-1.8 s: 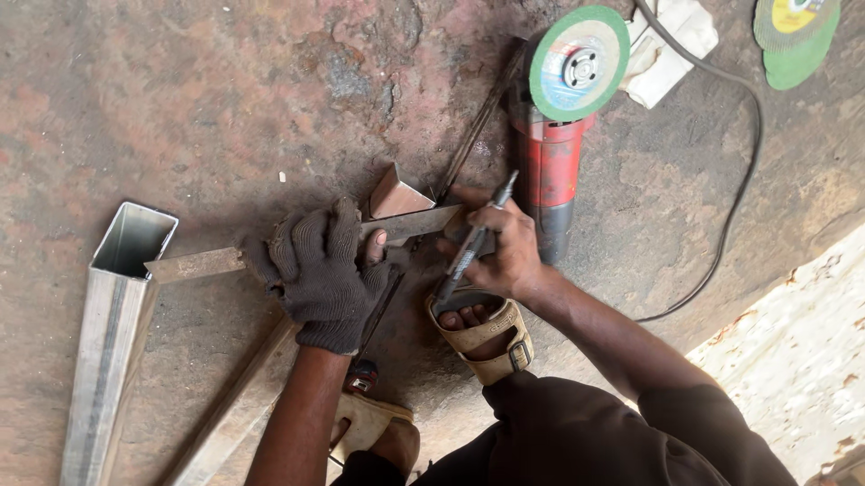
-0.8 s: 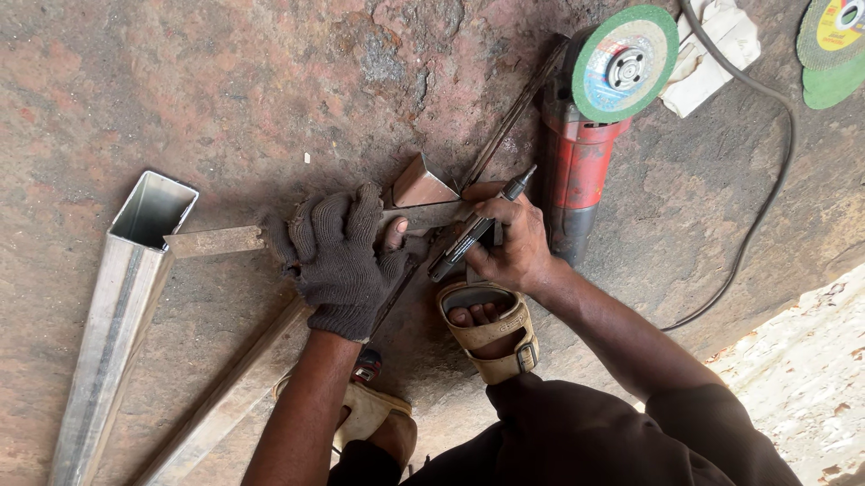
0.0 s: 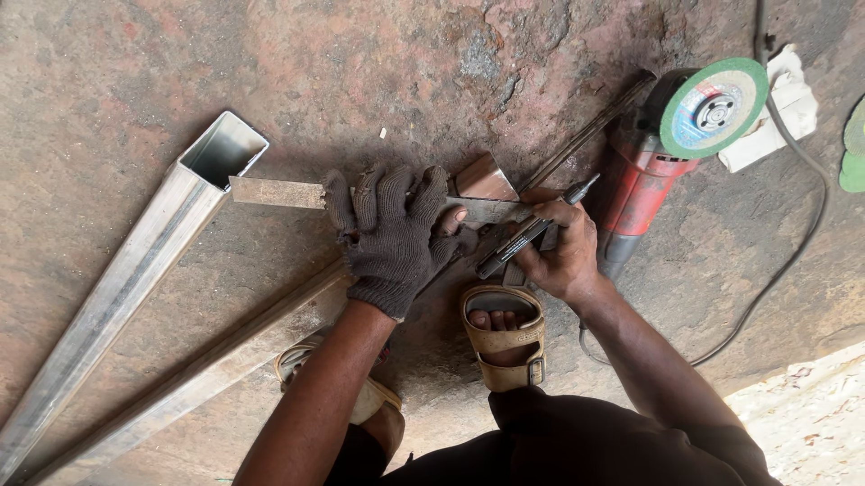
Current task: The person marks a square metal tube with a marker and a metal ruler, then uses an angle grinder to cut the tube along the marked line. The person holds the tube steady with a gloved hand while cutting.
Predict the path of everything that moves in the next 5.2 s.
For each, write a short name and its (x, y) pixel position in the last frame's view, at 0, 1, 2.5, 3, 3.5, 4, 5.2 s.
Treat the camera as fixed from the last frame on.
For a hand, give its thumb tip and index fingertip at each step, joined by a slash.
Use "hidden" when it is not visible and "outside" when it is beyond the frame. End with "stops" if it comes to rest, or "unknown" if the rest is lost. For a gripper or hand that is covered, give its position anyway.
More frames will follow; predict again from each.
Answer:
metal try square ruler: (412, 207) (444, 208) (425, 202) (425, 202) (442, 205) stops
black marker pen: (537, 227) (570, 254) (570, 238) (573, 240) (571, 259) (567, 266) (551, 267)
right hand: (513, 232)/(542, 211) (519, 280)/(578, 229) (519, 282)/(562, 210) (519, 275)/(566, 211) (514, 275)/(573, 229) (519, 268)/(574, 237) (528, 248)/(552, 244)

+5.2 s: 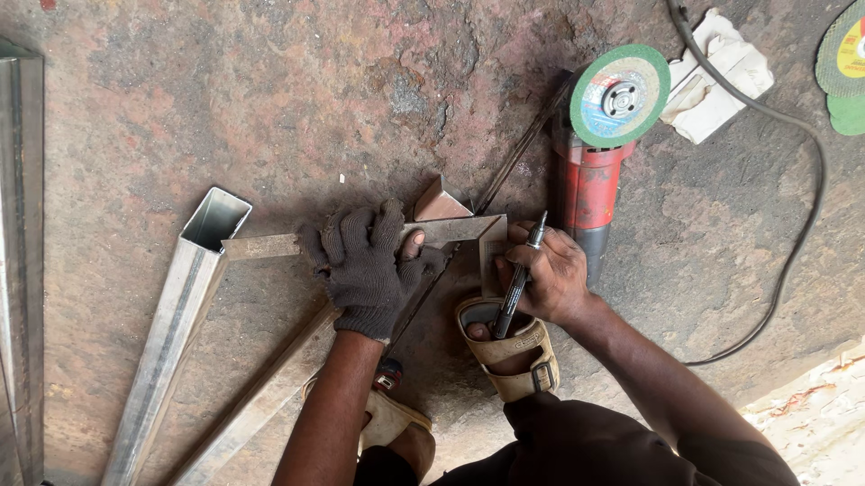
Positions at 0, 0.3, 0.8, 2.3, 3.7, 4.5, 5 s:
metal try square ruler: (399, 235) (399, 234) (399, 236) (399, 235) (396, 239) (377, 244) (373, 245)
black marker pen: (522, 275) (521, 275) (523, 277) (526, 272) (528, 271) (490, 187) (447, 183)
right hand: (499, 260)/(514, 252) (500, 261)/(514, 252) (502, 264)/(514, 254) (508, 254)/(517, 246) (512, 252)/(518, 244) (453, 219)/(443, 201) (421, 229)/(408, 215)

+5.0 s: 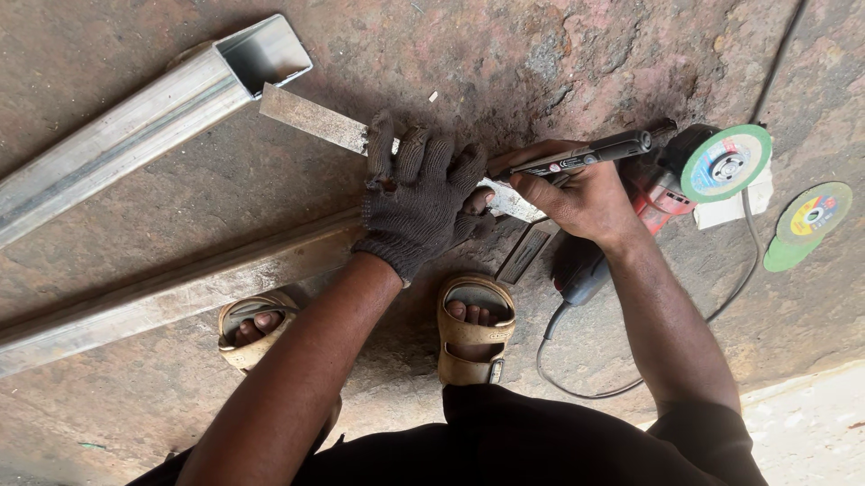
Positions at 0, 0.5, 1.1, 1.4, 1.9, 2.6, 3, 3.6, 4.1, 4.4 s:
metal try square ruler: (435, 173) (440, 173) (435, 168) (435, 163) (433, 166) (432, 162) (433, 164) (436, 167) (444, 160) (450, 157)
black marker pen: (574, 158) (589, 161) (572, 172) (627, 200) (612, 181) (631, 196) (635, 198) (560, 174) (648, 213) (593, 293)
left hand: (491, 206)/(474, 153) (492, 205)/(474, 156) (496, 207)/(477, 153) (496, 197)/(480, 150) (491, 196)/(474, 150) (491, 192)/(472, 153) (490, 193)/(475, 151) (495, 202)/(477, 145) (490, 195)/(472, 139) (490, 183)/(463, 154)
right hand: (514, 186)/(507, 165) (528, 184)/(520, 169) (522, 189)/(516, 175) (570, 204)/(567, 200) (556, 197)/(553, 185) (569, 205)/(573, 196) (571, 205)/(573, 195) (520, 195)/(516, 177) (609, 164)/(605, 150) (583, 232)/(592, 220)

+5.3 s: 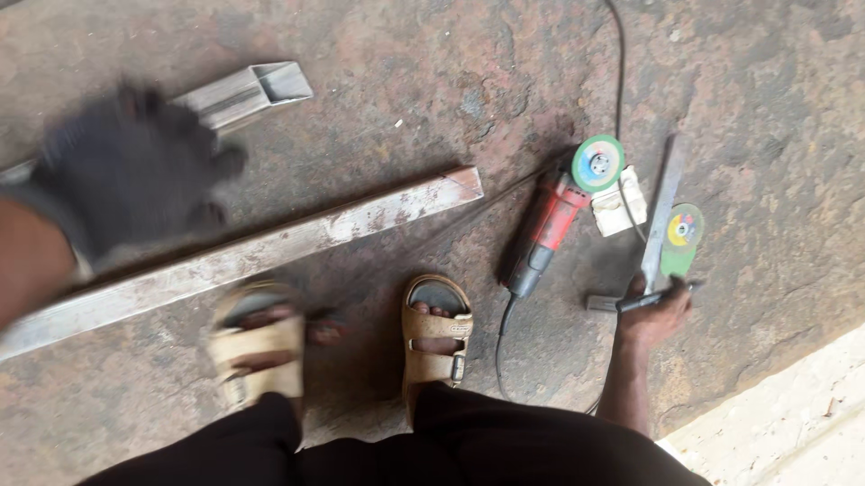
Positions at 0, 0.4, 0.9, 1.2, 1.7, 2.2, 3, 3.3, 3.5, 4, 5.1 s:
metal try square ruler: (658, 236) (653, 209) stops
black marker pen: (658, 296) (513, 202) (529, 207) (522, 213) (571, 230) (656, 286) (612, 301) stops
red angle grinder: (558, 216) (558, 216) (558, 216) (558, 216) (558, 216) (558, 216) (569, 216) (633, 227) (599, 255) (569, 275) (554, 236)
square metal tube with rusty end: (243, 261) (247, 260) (258, 265) (256, 263) (253, 260) (307, 214) (246, 275) stops
red tape measure: (323, 331) (323, 331) (323, 331) (323, 331) (323, 331) (323, 331) (323, 331) (348, 359) (363, 376) outside outside
left hand: (234, 232)/(230, 139) (273, 300)/(245, 227) (286, 296)/(245, 249) (289, 296)/(242, 246) (265, 282)/(242, 238) (279, 247)/(251, 210) (389, 277)/(394, 241) (379, 354)/(397, 319) (360, 382)/(391, 326) outside (479, 326)/(476, 247)
right hand: (643, 270)/(670, 273) (491, 194)/(485, 184) (490, 195)/(487, 185) (479, 200)/(477, 188) (538, 206)/(528, 197) (637, 267)/(643, 284) (571, 198)/(577, 185) (619, 213)/(649, 193) (580, 242)/(626, 225) (550, 265)/(607, 256) (556, 230)/(553, 219)

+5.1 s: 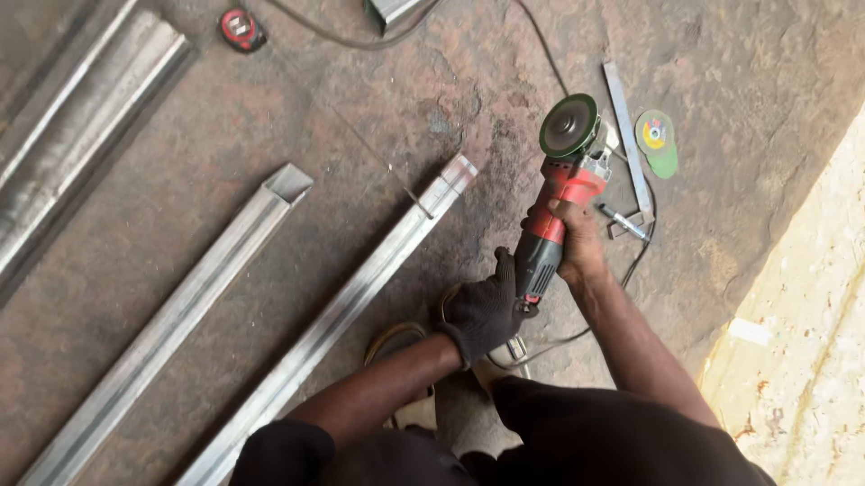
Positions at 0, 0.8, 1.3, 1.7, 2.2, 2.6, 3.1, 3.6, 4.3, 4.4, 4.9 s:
red angle grinder: (558, 209) (653, 125) (541, 204) (543, 205) (543, 206) (541, 205) (538, 203) (535, 202) (534, 199) (532, 199) (542, 179)
square metal tube with rusty end: (331, 324) (331, 324) (314, 329) (312, 332) (307, 341) (302, 350) (294, 362) (289, 371) (287, 374) (287, 375) (294, 361)
left hand: (534, 311)/(499, 248) (363, 204)/(322, 181) (379, 307)/(329, 260) (381, 304)/(331, 262) (382, 305)/(333, 266) (381, 307)/(334, 269) (379, 315)/(338, 272) (379, 313)/(337, 273) (382, 313)/(342, 273) (381, 310)/(341, 272) (382, 306)/(338, 268)
right hand: (558, 205)/(550, 195) (635, 155)/(637, 110) (534, 232)/(549, 196) (536, 235)/(549, 200) (537, 235)/(550, 198) (536, 234)/(548, 197) (534, 232)/(543, 198) (531, 231)/(538, 197) (528, 229)/(539, 195) (528, 228)/(539, 195) (541, 207)/(543, 173)

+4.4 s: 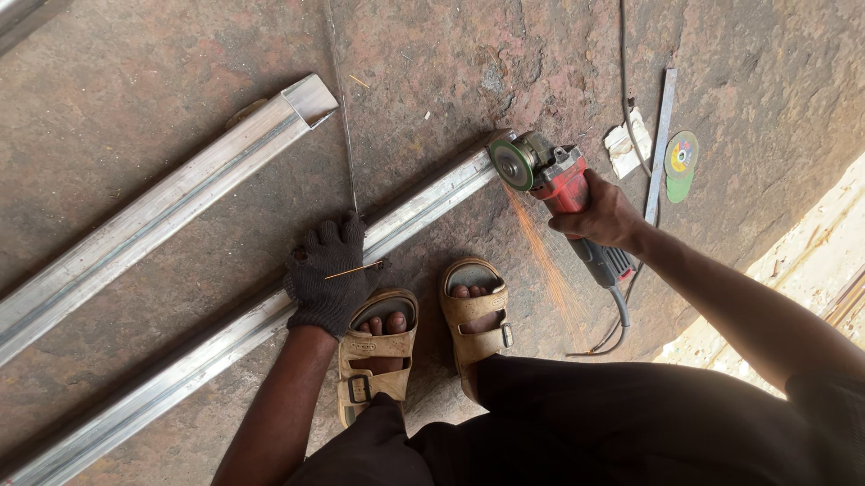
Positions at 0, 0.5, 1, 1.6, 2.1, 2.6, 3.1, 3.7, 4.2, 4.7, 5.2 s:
red angle grinder: (568, 196) (587, 179) (699, 94) (731, 169) (610, 215) (607, 181) (678, 200) (664, 227) (646, 206) (648, 176) (600, 191)
square metal tube with rusty end: (270, 313) (284, 300) (261, 316) (201, 437) (218, 426) (217, 327) (242, 317) (242, 317) (242, 317) (248, 341) (258, 336)
left hand: (383, 269)/(349, 215) (385, 264)/(347, 210) (384, 242)/(333, 185) (336, 280)/(323, 289) (314, 300)/(307, 308) (299, 236)/(289, 242) (433, 134)/(431, 95) outside (251, 164)/(219, 161) (379, 291)/(339, 225) (375, 291)/(330, 221)
right hand: (555, 225)/(572, 194) (577, 207)/(588, 173) (670, 128)/(687, 71) (708, 184)/(727, 155) (594, 240)/(611, 201) (592, 212)/(617, 178) (655, 218)/(664, 191) (648, 236)/(655, 215) (633, 219)/(639, 200) (633, 208)/(641, 169) (591, 231)/(610, 189)

